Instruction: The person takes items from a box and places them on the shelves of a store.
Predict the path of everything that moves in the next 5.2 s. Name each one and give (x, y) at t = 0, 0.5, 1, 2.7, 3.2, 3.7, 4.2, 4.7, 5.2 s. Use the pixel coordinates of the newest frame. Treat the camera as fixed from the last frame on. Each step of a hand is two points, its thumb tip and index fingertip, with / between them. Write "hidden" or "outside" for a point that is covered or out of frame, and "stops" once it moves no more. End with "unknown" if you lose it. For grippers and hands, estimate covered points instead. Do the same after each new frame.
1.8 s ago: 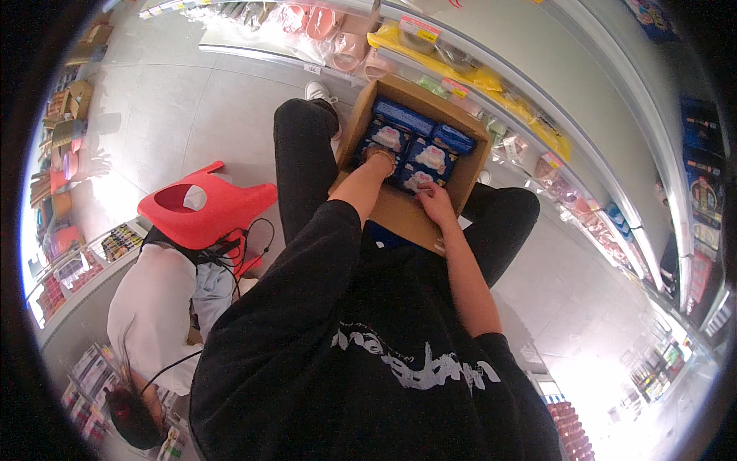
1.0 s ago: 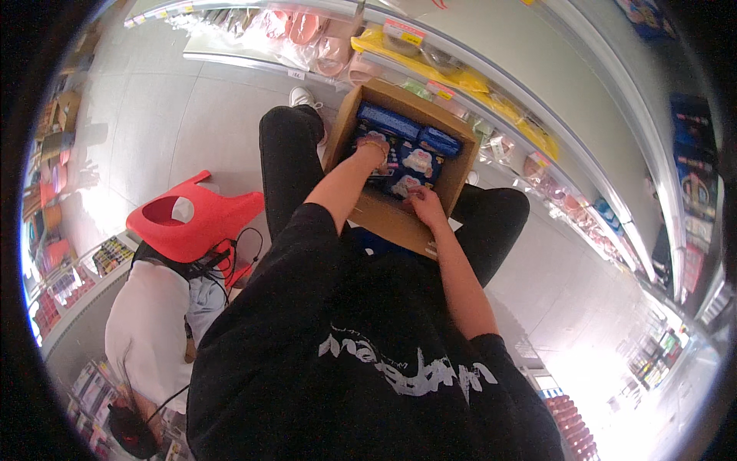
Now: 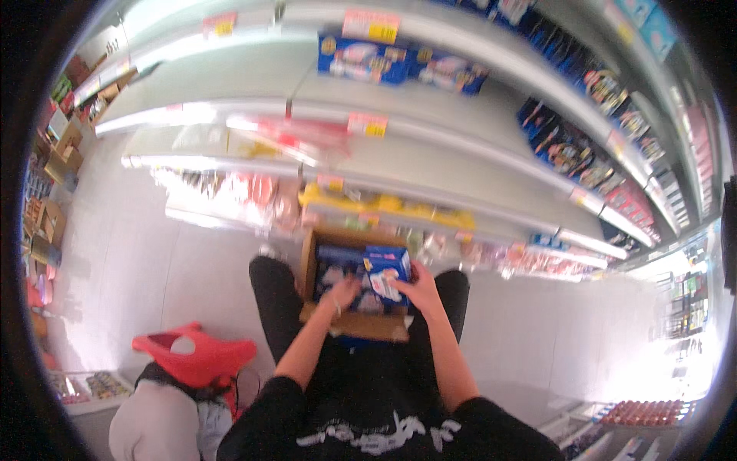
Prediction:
dark blue sanitary pad pack: (388, 273) (544, 16) outside hidden hidden hidden hidden outside outside
dark blue sanitary pad pack: (370, 303) (370, 303) (370, 303) (370, 303) (370, 303) (373, 297) (381, 256) (512, 150) (527, 5)
left hand: (358, 285)/(358, 286) (364, 309)/(360, 301) (368, 309)/(364, 303) (364, 293)/(354, 293) (362, 310)/(351, 308) (374, 297)/(355, 298) (365, 270)/(359, 261) (360, 302)/(354, 286) (358, 300)/(353, 290)
right hand: (393, 282)/(402, 260) (560, 50)/(586, 20) outside (373, 308)/(370, 303) (366, 315)/(363, 310) (368, 312)/(367, 308) (409, 276)/(410, 263) (496, 182)/(533, 157) (532, 23)/(557, 5)

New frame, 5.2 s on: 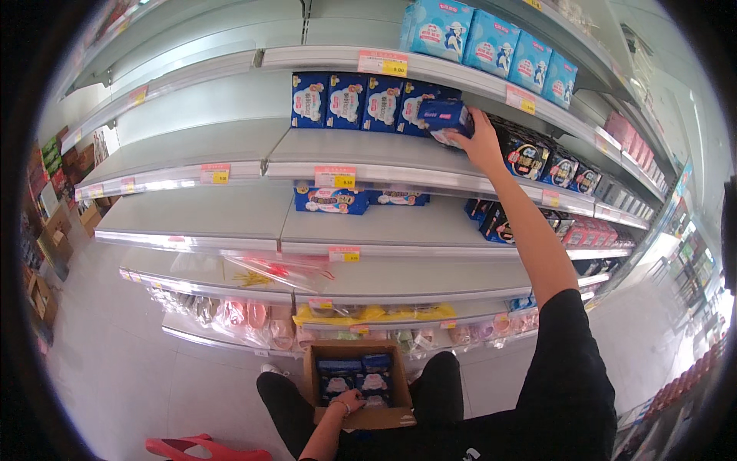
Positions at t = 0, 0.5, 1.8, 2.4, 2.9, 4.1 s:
right hand: (453, 134)/(469, 107) (456, 116)/(475, 111) (451, 130)/(459, 113) (446, 119)/(450, 105) (459, 134)/(462, 121) (434, 255)/(433, 242)

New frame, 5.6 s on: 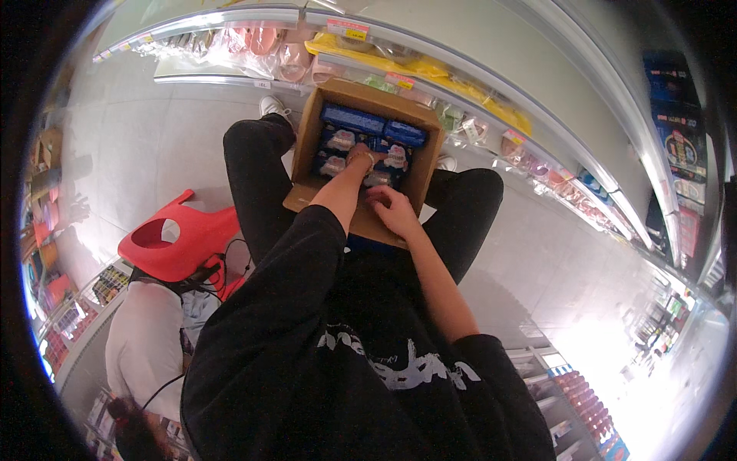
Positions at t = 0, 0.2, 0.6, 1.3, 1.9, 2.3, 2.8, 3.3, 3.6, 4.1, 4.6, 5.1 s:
dark blue sanitary pad pack: (394, 157) (390, 163) (372, 155) (632, 109) hidden hidden hidden hidden hidden hidden hidden hidden
left hand: (389, 158)/(363, 153) (388, 160)/(364, 150) (360, 147)/(351, 140) (358, 146)/(355, 140) (367, 163)/(363, 152) (370, 164)/(367, 152) (369, 167)/(367, 155) (357, 171)/(352, 165) (349, 187)/(348, 174) (339, 132)/(352, 114) (350, 148)/(352, 115) (346, 138)/(349, 120)
right hand: (374, 202)/(370, 191) (372, 199)/(368, 190) (403, 175)/(419, 164) (561, 170)/(688, 175) unknown

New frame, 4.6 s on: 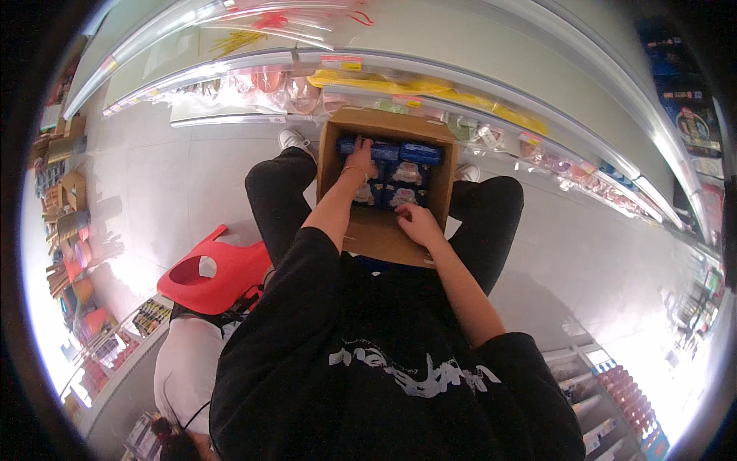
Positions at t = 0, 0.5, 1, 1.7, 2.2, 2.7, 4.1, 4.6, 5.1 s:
long blue sanitary pad pack: (371, 150) (373, 155) (423, 162) outside outside outside hidden hidden hidden
long blue sanitary pad pack: (420, 153) (420, 153) (420, 153) (420, 153) (420, 153) (420, 153) (423, 155) (412, 152) (390, 210)
left hand: (372, 172)/(369, 140) (365, 164)/(365, 146) (376, 170)/(369, 133) (371, 190)/(370, 182) (370, 195)/(368, 186) (371, 202)/(369, 192) (405, 164)/(413, 143) (397, 136)/(394, 124) (426, 154)/(429, 129)
right hand: (400, 219)/(400, 212) (407, 204)/(415, 187) (433, 190)/(455, 172) (633, 12)/(639, 9) outside unknown

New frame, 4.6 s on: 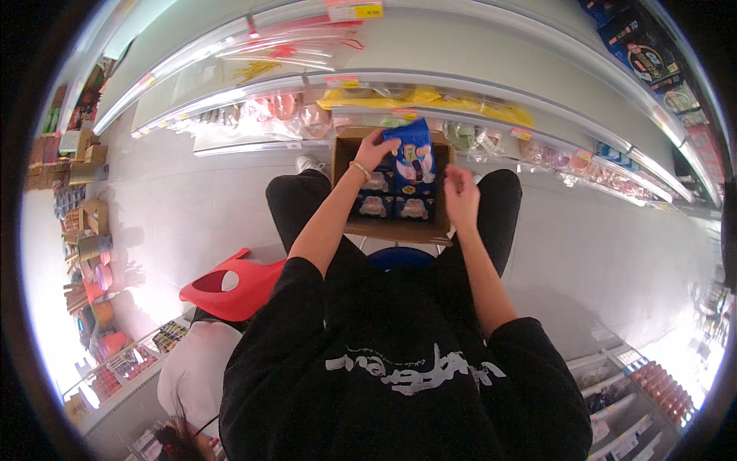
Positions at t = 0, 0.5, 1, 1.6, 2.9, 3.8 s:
long blue sanitary pad pack: (412, 154) (392, 195) (405, 179) (385, 162) outside hidden
left hand: (398, 142)/(395, 133) (418, 144)/(420, 125) (362, 160)/(355, 146) (359, 154)/(344, 132) outside (285, 23)/(266, 2)
right hand: (449, 180)/(450, 170) (418, 172)/(433, 147) (440, 177)/(441, 170) (410, 161)/(425, 143) outside (416, 40)/(422, 21)

